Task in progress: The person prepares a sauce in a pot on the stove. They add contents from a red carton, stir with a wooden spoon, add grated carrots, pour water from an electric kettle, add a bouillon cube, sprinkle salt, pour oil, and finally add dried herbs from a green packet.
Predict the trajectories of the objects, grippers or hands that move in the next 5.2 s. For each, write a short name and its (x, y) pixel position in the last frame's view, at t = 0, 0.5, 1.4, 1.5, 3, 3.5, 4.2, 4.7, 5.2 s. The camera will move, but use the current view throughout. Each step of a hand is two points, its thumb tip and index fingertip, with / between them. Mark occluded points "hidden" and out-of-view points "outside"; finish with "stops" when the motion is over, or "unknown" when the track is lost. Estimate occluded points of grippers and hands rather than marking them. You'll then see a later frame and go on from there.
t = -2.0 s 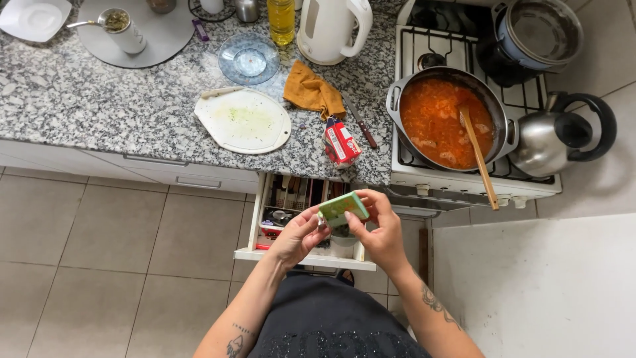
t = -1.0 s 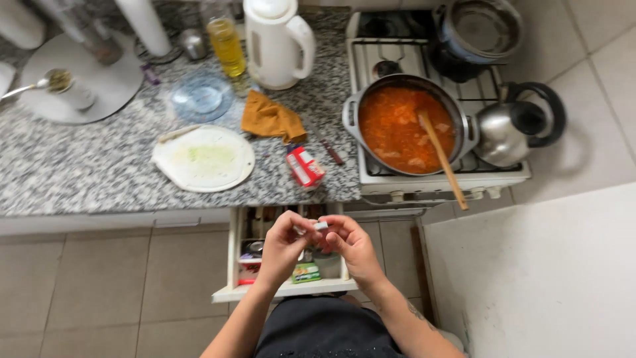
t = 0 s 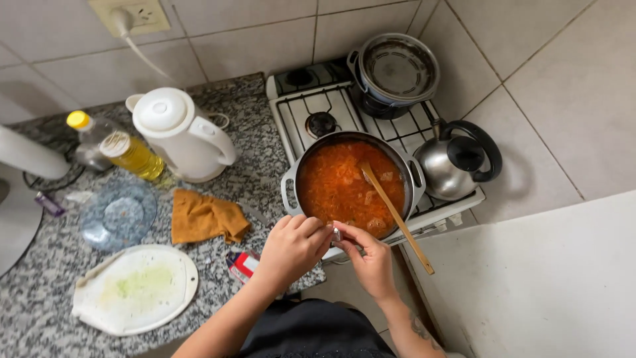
bouillon cube: (336, 235) (345, 213) (364, 203) (363, 203) (386, 181) (353, 151) hidden hidden hidden
yellow-green foil cube wrapper: (336, 235) (345, 213) (363, 203) (362, 203) (321, 192) (283, 220) (280, 226) (324, 196) hidden
left hand: (333, 232)/(327, 230) (336, 209)/(333, 212) (350, 199)/(356, 194) (352, 199)/(360, 191) (315, 181)/(317, 183) (275, 206)/(281, 207) (270, 214)/(274, 214) (315, 194)/(312, 189) (335, 194)/(335, 174)
right hand: (338, 242)/(335, 224) (342, 223)/(346, 203) (376, 204)/(375, 189) (375, 203)/(375, 190) (382, 185)/(387, 178) (350, 153)/(351, 152) (348, 155)/(344, 147) (324, 187)/(320, 176) (356, 191)/(355, 186)

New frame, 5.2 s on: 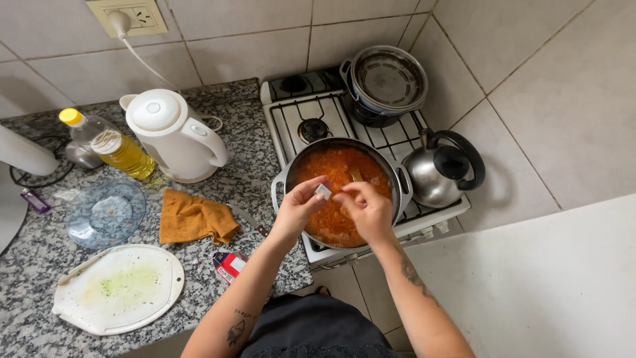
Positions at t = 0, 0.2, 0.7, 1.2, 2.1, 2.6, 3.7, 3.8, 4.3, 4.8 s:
bouillon cube: (323, 192) (328, 195) (338, 192) (341, 202) (342, 192) (342, 192) (325, 205) (326, 207) (365, 184) (322, 196)
yellow-green foil cube wrapper: (323, 192) (328, 195) (338, 192) (341, 202) (342, 192) (342, 192) (323, 204) (323, 205) (281, 209) (261, 221)
left hand: (322, 198)/(323, 178) (336, 202)/(328, 179) (339, 198)/(334, 186) (335, 206)/(330, 202) (331, 192)/(336, 187) (332, 191)/(336, 187) (326, 188)/(328, 192) (321, 186)/(324, 189) (275, 193)/(280, 193) (252, 203)/(259, 204)
right hand: (342, 195)/(341, 190) (328, 206)/(324, 186) (332, 201)/(334, 183) (336, 212)/(340, 187) (349, 195)/(345, 180) (337, 201)/(343, 179) (331, 214)/(324, 208) (328, 216)/(327, 210) (363, 187)/(361, 181) (327, 198)/(320, 191)

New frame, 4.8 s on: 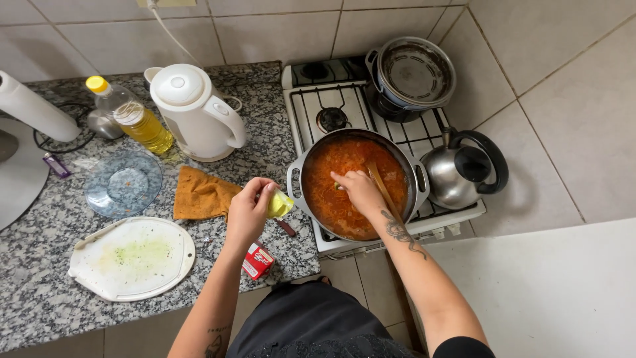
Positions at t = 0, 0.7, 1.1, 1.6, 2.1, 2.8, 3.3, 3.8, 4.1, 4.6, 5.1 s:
yellow-green foil cube wrapper: (279, 205) (323, 201) (325, 203) (327, 205) (199, 231) hidden hidden hidden hidden hidden hidden
glass salt shaker: hidden hidden hidden hidden hidden hidden (148, 96) (53, 217) (138, 245) (273, 265) (311, 247)
black salt shaker lid with metal spout: hidden hidden hidden hidden hidden hidden (143, 87) (14, 204) (113, 223) (272, 243) (316, 228)
left hand: (272, 186)/(279, 187) (322, 195)/(319, 186) (351, 205)/(354, 203) (324, 196)/(328, 189) (182, 224)/(186, 225) (59, 144)/(71, 144) (152, 93)/(148, 78) (45, 217)/(44, 195) (140, 232)/(134, 243) (292, 251)/(297, 255) (323, 233)/(334, 228)
right hand: (343, 188)/(337, 180) (361, 180)/(352, 168) (332, 200)/(323, 178) (331, 207)/(337, 180) (261, 223)/(258, 218) (128, 205)/(131, 201) (187, 218)/(190, 213) (26, 249)/(54, 192) (130, 266)/(137, 249) (252, 272)/(262, 268) (295, 251)/(306, 229)

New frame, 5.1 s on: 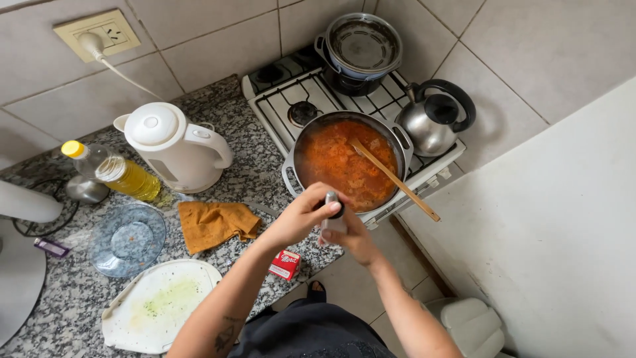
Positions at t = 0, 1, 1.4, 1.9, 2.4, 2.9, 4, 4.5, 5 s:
glass salt shaker: (333, 225) (392, 161) (364, 127) (404, 159) (386, 136) (398, 158) (165, 275) (118, 305) (54, 172)
black salt shaker lid with metal spout: (333, 205) (216, 269) (202, 271) (213, 262) (203, 271) (215, 255) (118, 267) (70, 295) (42, 169)
left hand: (341, 206)/(348, 200) (223, 266)/(230, 257) (210, 269)/(216, 260) (219, 261)/(226, 253) (210, 266)/(217, 258) (220, 257)/(227, 243) (104, 271)/(124, 238) (74, 302)/(87, 284) (57, 173)/(32, 165)
right hand: (320, 235)/(322, 212) (378, 171)/(384, 155) (353, 136)/(360, 118) (388, 172)/(395, 154) (372, 152)/(379, 131) (392, 165)/(405, 147) (157, 280)/(167, 256) (124, 304)/(116, 281) (151, 243)/(155, 249)

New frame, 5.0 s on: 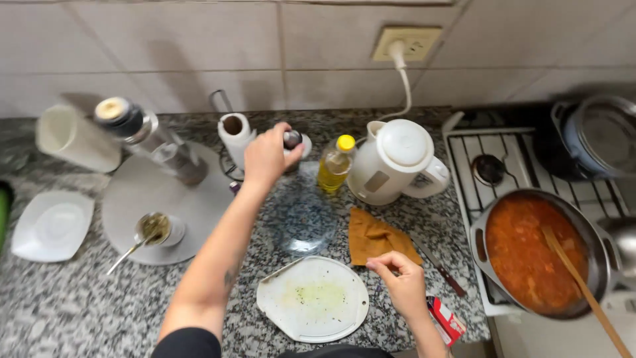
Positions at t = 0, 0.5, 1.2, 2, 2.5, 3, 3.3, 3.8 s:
glass salt shaker: (299, 146) hidden hidden (315, 147) stops
black salt shaker lid with metal spout: (291, 139) (317, 137) stops
plastic bottle of yellow oil: (336, 166) (336, 166) (369, 188) (559, 344) (574, 290) (630, 315) outside (609, 310)
yellow bottle cap: (345, 143) (345, 143) (389, 187) (596, 313) (503, 317) (491, 321) (509, 336) outside
left hand: (302, 149)/(288, 134) (323, 141)/(315, 116) (387, 191)/(380, 179) (584, 313)/(561, 294) (486, 313)/(471, 303) (472, 316)/(456, 306) (486, 328)/(471, 312) (507, 348)/(508, 321)
right hand: (372, 261)/(371, 268) (378, 271)/(373, 251) (407, 284)/(433, 256) outside/(607, 344) (591, 339)/(622, 291) outside outside (608, 325)/outside

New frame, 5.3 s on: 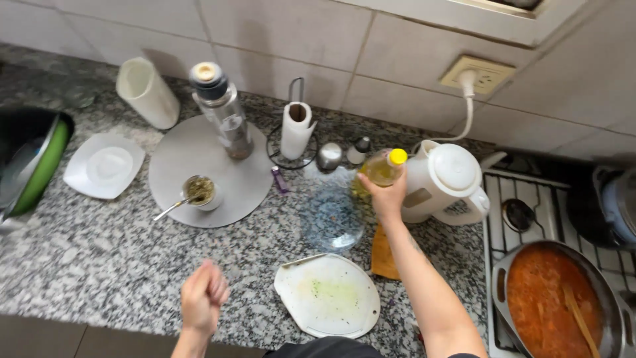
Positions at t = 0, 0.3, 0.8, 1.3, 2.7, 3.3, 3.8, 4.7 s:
yellow bottle cap: (397, 157) (398, 145) stops
wide white pantry drawer: hidden hidden hidden (205, 357) outside stops
green herb packet: hidden hidden hidden (195, 352) outside outside outside outside
small mint-green clip: hidden hidden hidden hidden outside outside outside (477, 349)
left hand: (215, 269)/(214, 292) outside (243, 336)/(243, 331) outside outside outside outside outside
right hand: (362, 174)/(391, 158) (355, 171)/(386, 157) (411, 292)/(424, 275) outside outside outside outside outside/(488, 346)

